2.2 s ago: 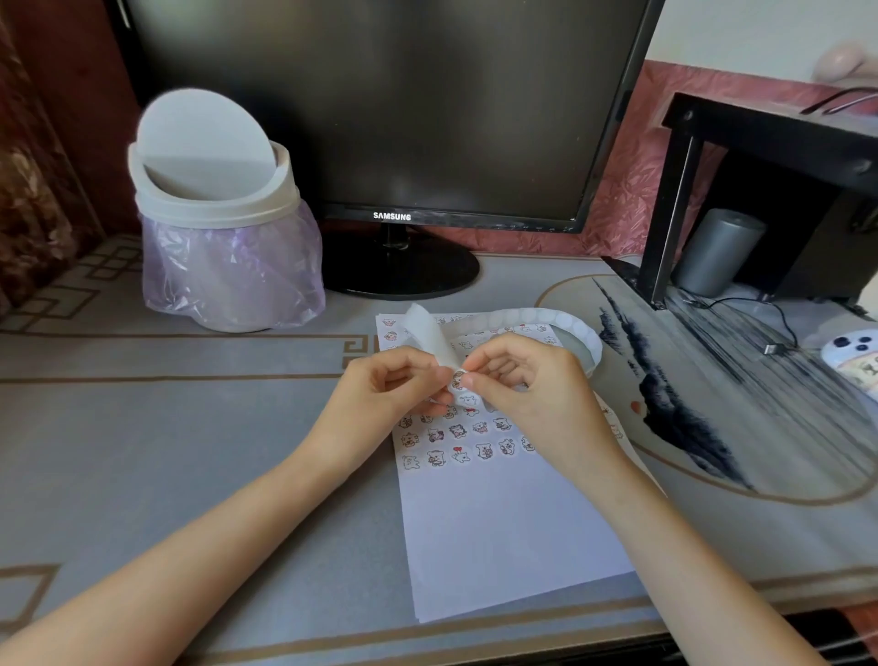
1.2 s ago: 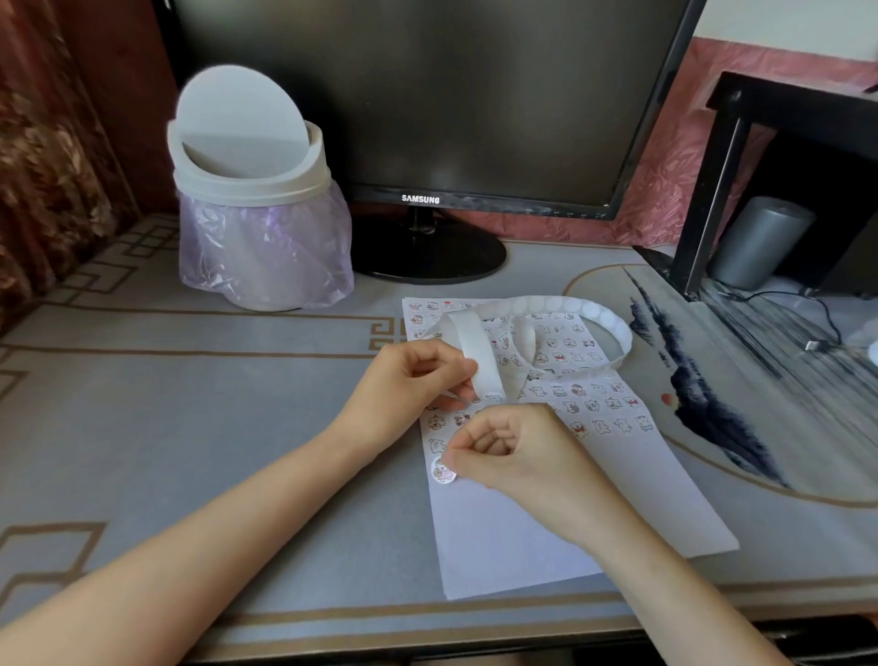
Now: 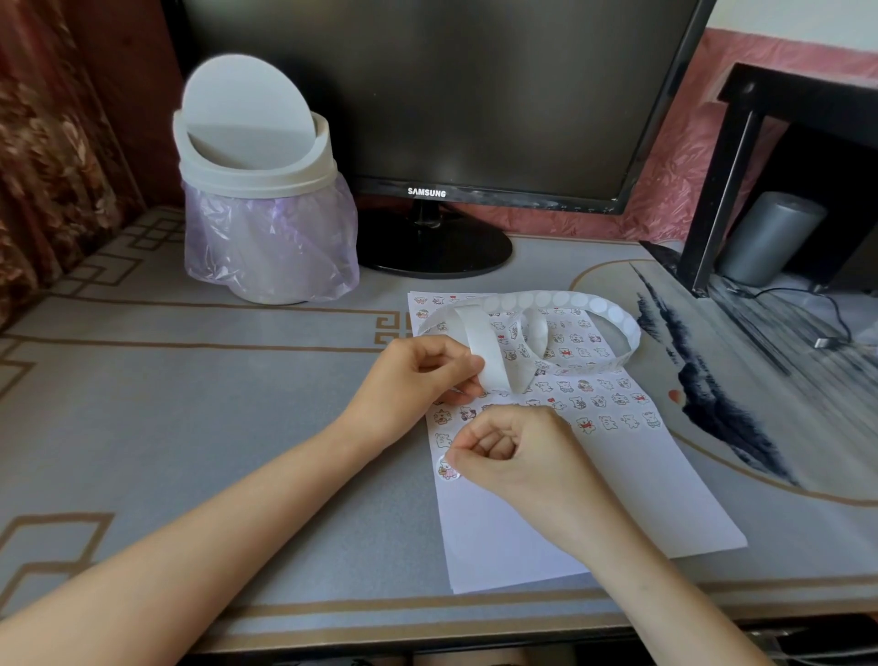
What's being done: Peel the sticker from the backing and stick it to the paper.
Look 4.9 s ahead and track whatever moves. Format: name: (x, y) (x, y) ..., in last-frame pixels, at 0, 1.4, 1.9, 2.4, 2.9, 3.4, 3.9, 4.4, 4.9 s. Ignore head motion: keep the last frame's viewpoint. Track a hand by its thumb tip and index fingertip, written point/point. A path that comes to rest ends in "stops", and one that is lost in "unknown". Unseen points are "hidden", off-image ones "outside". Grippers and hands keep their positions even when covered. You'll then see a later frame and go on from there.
round cartoon sticker: hidden hidden hidden (488, 363) (491, 362) (491, 364) (494, 371) (480, 460) (473, 462)
left hand: (478, 362)/(480, 375) (475, 359)/(477, 374) (472, 345)/(473, 364) (466, 328)/(477, 350) (480, 357)/(486, 362) (481, 355)/(488, 361) (473, 351)/(479, 363) (478, 355)/(480, 366) (477, 357)/(480, 367)
right hand: (448, 455)/(450, 462) (442, 464)/(465, 436) (484, 389)/(493, 384) (491, 360)/(492, 353) (495, 359)/(493, 352) (495, 360)/(497, 360) (497, 372)/(500, 375) (477, 451)/(482, 449) (466, 452)/(475, 448)

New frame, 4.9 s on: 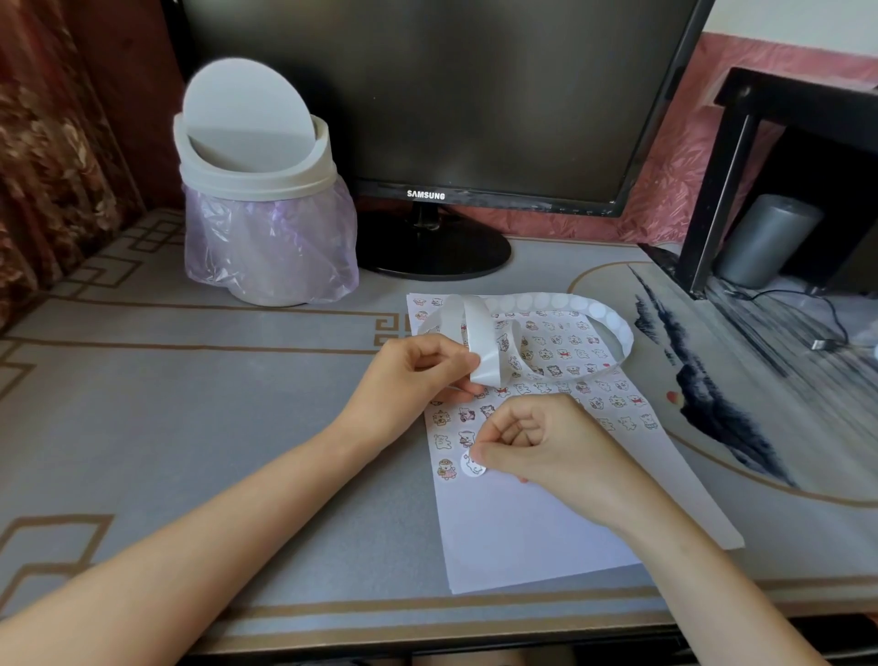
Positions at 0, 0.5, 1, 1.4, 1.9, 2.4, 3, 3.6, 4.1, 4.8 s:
round cartoon sticker: hidden hidden hidden hidden hidden (486, 372) (495, 366) (496, 377) (503, 431) (499, 458)
left hand: (476, 359)/(479, 369) (476, 360)/(478, 369) (476, 360)/(477, 370) (475, 360)/(476, 370) (471, 349)/(473, 362) (466, 336)/(469, 351) (484, 360)/(485, 368) stops
right hand: (465, 453)/(474, 449) (463, 453)/(473, 453) (467, 454)/(481, 420) (460, 449)/(485, 434) (477, 448)/(485, 436) (491, 373)/(497, 366) (501, 365)/(498, 355) (502, 373)/(503, 372) (502, 427)/(507, 422) (494, 451)/(500, 449)

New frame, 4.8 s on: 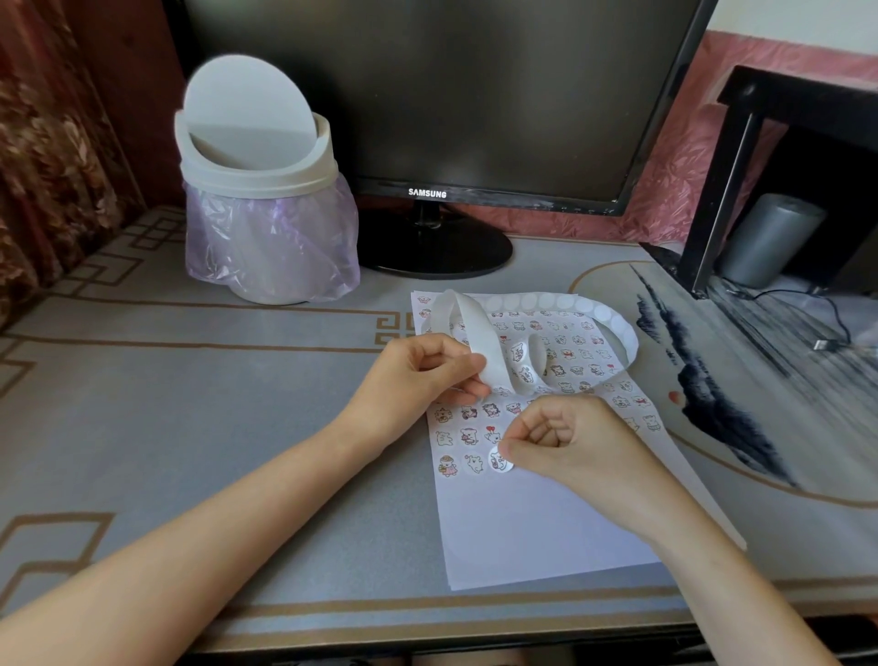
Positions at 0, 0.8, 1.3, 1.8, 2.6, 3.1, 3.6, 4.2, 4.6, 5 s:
round cartoon sticker: hidden hidden hidden hidden (498, 375) (497, 364) (498, 366) (497, 376) (509, 387) (526, 452)
left hand: (480, 361)/(483, 372) (480, 360)/(483, 371) (479, 363)/(480, 372) (477, 362)/(480, 373) (472, 345)/(475, 360) (480, 348)/(487, 365) (484, 363)/(491, 366) (482, 358)/(486, 368) stops
right hand: (495, 450)/(501, 449) (494, 450)/(499, 448) (493, 451)/(506, 433) (487, 442)/(511, 427) (510, 381)/(520, 375) (503, 365)/(504, 352) (502, 365)/(500, 354) (503, 377)/(503, 375) (511, 391)/(519, 385) (521, 445)/(524, 443)

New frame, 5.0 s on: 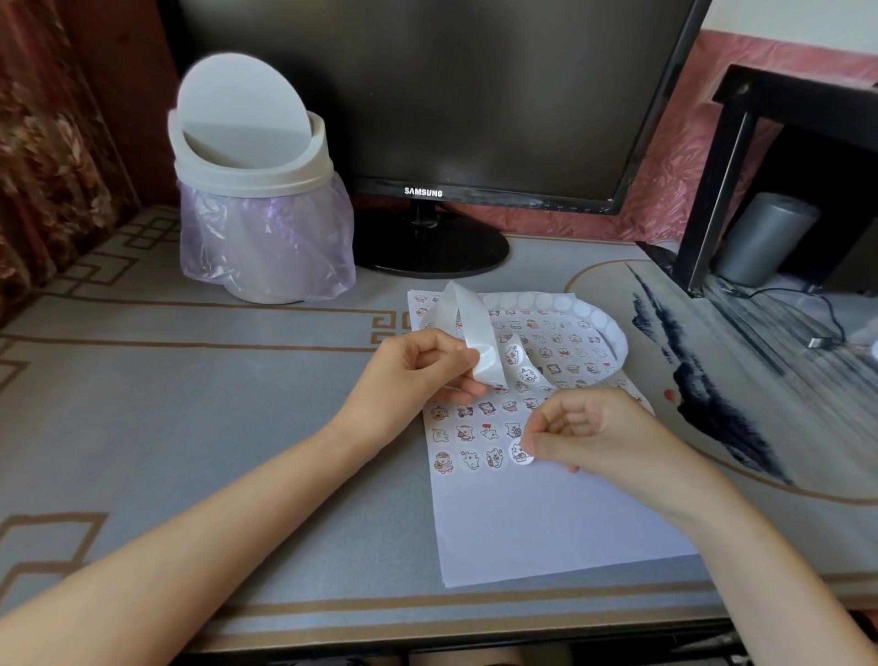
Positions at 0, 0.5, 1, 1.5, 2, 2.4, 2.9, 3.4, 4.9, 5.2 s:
right hand: (517, 444)/(520, 442) (519, 452)/(520, 447) (514, 451)/(520, 448) (512, 452)/(523, 439) (508, 444)/(531, 429) (514, 454)/(530, 437) (494, 377)/(502, 364) (503, 368)/(504, 356) (499, 378)/(506, 375) (502, 381)/(507, 378)

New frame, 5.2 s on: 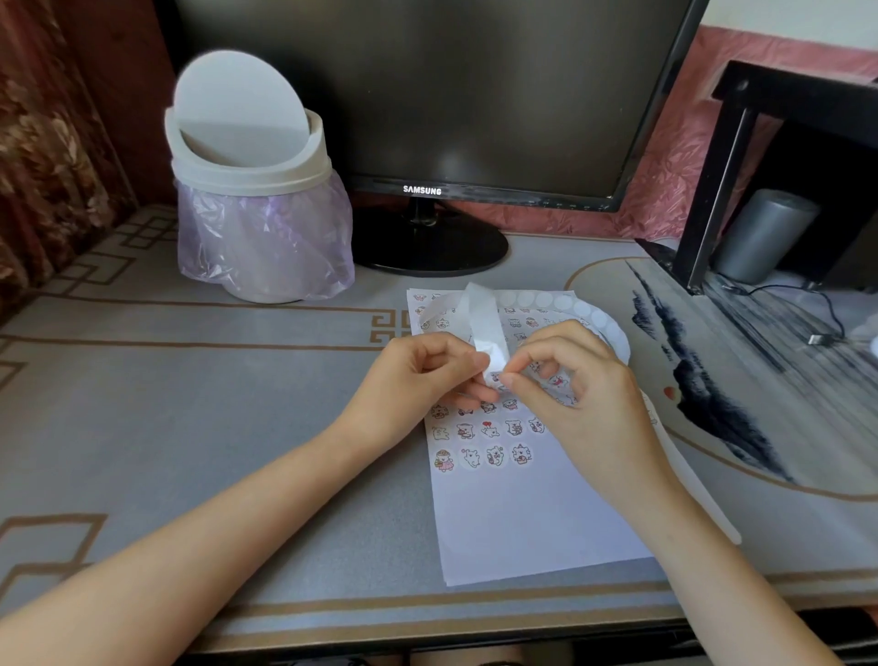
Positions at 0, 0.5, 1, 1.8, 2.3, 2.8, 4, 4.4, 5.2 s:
round cartoon sticker: (499, 379) (540, 430) (545, 450) stops
left hand: (484, 359)/(488, 372) (475, 360)/(477, 373) (476, 363)/(477, 378) (480, 364)/(478, 379) (477, 364)/(479, 379) (478, 364)/(478, 381) (468, 338)/(474, 358) (470, 339)/(475, 357) (483, 374)/(485, 375)
right hand: (501, 379)/(507, 376) (536, 424)/(541, 424) (537, 443)/(544, 442) (535, 446)/(543, 447) (543, 437)/(557, 427) (533, 435)/(554, 428) (505, 380)/(507, 375) (502, 376)/(505, 365) (504, 370)/(499, 360)

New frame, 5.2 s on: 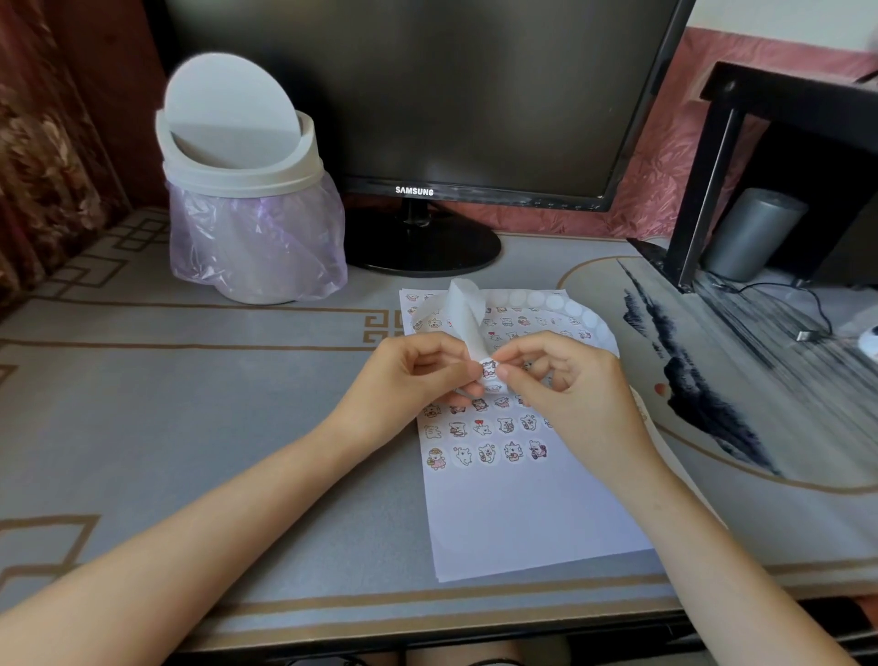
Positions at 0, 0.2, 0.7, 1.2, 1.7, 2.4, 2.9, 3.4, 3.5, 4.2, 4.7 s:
long white sticker backing strip: (469, 332) (471, 332) (484, 333) (476, 335) (484, 342) (484, 342) (485, 343) (484, 344) (484, 344) (483, 343) (477, 338)
round cartoon sticker: (488, 368) (489, 371) (491, 377) (500, 381) (560, 441) stops
left hand: (475, 373)/(477, 373) (477, 375)/(480, 377) (481, 368)/(486, 373) (470, 359)/(469, 368) (474, 367)/(471, 378) (474, 369)/(472, 379) (475, 370)/(471, 379) (473, 370)/(471, 382) (473, 370)/(470, 381) (473, 370)/(470, 380) (467, 351)/(467, 363)
right hand: (496, 369)/(491, 359) (495, 372)/(493, 364) (494, 375)/(497, 370) (503, 382)/(513, 381) (554, 435)/(558, 433) (552, 440)/(559, 437) (547, 443)/(560, 440) (551, 430)/(571, 422) (549, 435)/(570, 422) (555, 448)/(570, 424) (503, 381)/(509, 366)

